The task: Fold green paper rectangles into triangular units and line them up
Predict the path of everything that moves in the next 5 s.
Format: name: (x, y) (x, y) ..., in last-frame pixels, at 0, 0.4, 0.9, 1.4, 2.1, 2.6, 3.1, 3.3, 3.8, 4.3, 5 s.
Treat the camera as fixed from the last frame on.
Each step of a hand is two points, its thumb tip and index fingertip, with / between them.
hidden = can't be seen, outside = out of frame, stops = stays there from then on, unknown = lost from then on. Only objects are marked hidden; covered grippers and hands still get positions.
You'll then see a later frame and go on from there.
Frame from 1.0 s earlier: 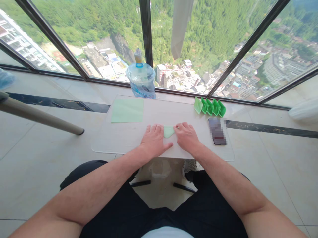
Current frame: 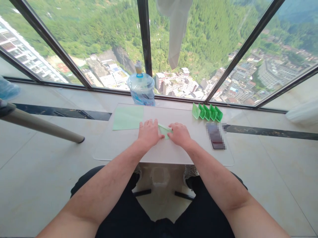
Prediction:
folded light green paper: (164, 130) (167, 130) (168, 130) (167, 130) (168, 129) (168, 129) (169, 128) (171, 128) (170, 128) (171, 127) (168, 125)
left hand: (163, 134)/(157, 120) (162, 130)/(158, 126) (166, 125)/(166, 126) (172, 124)/(170, 123) (171, 125)/(171, 123) (173, 125)/(169, 121) (172, 123)/(170, 119) (173, 124)/(171, 119) (169, 128)/(170, 132) (168, 124)/(171, 118) (166, 124)/(168, 119)
right hand: (170, 133)/(169, 128) (172, 130)/(172, 127) (168, 128)/(169, 126) (166, 128)/(168, 125) (167, 128)/(168, 125) (167, 128)/(168, 124) (169, 126)/(168, 125) (172, 126)/(172, 129) (174, 125)/(174, 129) (174, 123)/(170, 117) (177, 124)/(168, 117)

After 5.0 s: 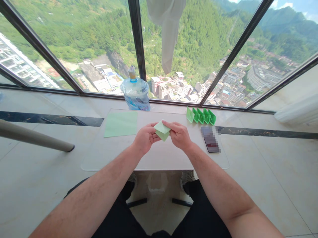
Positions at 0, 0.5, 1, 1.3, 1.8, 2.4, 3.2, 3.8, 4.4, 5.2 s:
folded light green paper: (162, 131) (161, 132) (160, 132) (160, 132) (161, 132) (161, 132) (158, 134) (164, 136) stops
left hand: (159, 129)/(161, 124) (163, 129)/(163, 126) (163, 132)/(164, 127) (162, 133)/(164, 128) (163, 135)/(165, 129) (167, 134)/(165, 125) (161, 125)/(164, 127) (165, 128)/(161, 128) (167, 130)/(163, 132) (164, 132)/(166, 132)
right hand: (171, 129)/(162, 122) (166, 136)/(158, 124) (162, 139)/(157, 124) (162, 140)/(158, 124) (161, 140)/(158, 125) (164, 136)/(159, 124) (165, 133)/(163, 134) (165, 127)/(166, 130) (166, 130)/(167, 130) (165, 131)/(166, 131)

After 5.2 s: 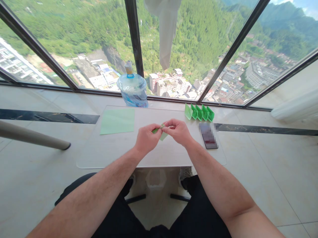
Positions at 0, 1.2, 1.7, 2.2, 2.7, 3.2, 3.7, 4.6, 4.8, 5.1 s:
left hand: (162, 129)/(163, 130) (161, 130)/(161, 130) (162, 129)/(162, 128) (160, 128)/(162, 129) (159, 129)/(160, 133) (160, 129)/(161, 129) (161, 129)/(161, 125) (162, 130)/(162, 128) (160, 127)/(159, 126) (159, 126)/(157, 126)
right hand: (162, 128)/(164, 128) (163, 130)/(164, 131) (164, 129)/(164, 131) (164, 130)/(163, 131) (165, 141)/(165, 142) (161, 131)/(165, 136) (162, 130)/(166, 136) (162, 132)/(166, 137) (163, 130)/(167, 134) (164, 129)/(168, 134)

